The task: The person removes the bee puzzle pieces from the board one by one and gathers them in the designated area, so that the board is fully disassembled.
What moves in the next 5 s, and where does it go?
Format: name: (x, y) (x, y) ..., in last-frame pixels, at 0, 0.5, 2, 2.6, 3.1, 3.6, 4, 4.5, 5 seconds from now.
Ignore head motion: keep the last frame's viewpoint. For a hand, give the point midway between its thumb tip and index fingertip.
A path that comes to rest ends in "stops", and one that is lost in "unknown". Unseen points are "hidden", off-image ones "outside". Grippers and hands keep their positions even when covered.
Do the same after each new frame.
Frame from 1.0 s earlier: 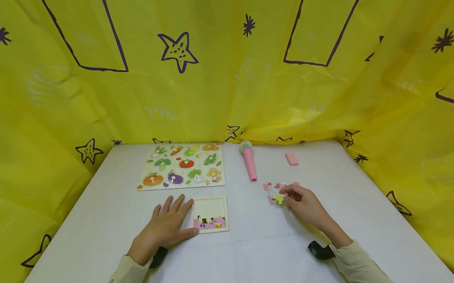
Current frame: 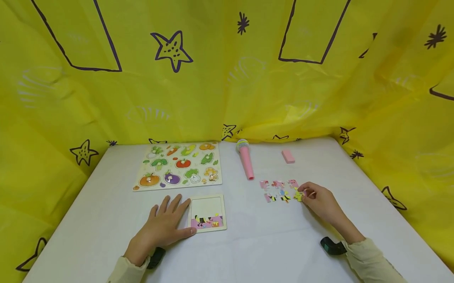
pink corner puzzle piece with bee stripes: (196, 222) (196, 222) (196, 222) (196, 222) (196, 223) (196, 221) (196, 222) (223, 214) (260, 207)
right hand: (303, 196) (302, 195) (219, 207) (202, 219) (199, 225) (198, 225) (198, 221) (226, 210) (264, 204)

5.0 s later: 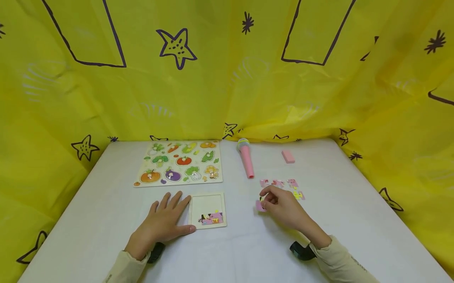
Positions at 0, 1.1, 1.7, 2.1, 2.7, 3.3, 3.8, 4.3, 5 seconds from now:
pink corner puzzle piece with bee stripes: (260, 205) (275, 209) stops
pink edge puzzle piece with black bee body: (205, 220) (205, 220) (205, 220) (205, 220) (204, 219) (204, 219) (216, 217) (248, 207) (287, 200)
right hand: (265, 202) (278, 206) (232, 202) (212, 214) (206, 220) (206, 219) (221, 214) (251, 205) (291, 200)

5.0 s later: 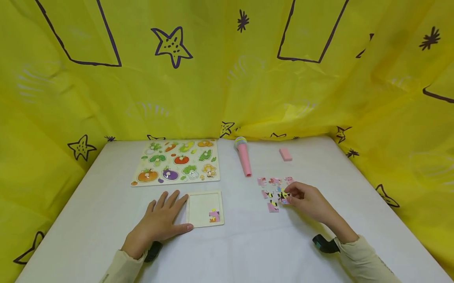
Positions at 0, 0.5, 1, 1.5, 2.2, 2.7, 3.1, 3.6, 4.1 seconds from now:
right hand: (288, 198) (290, 204) (289, 205) (278, 197) (235, 204) (217, 212) (215, 219) (215, 216) (222, 209)

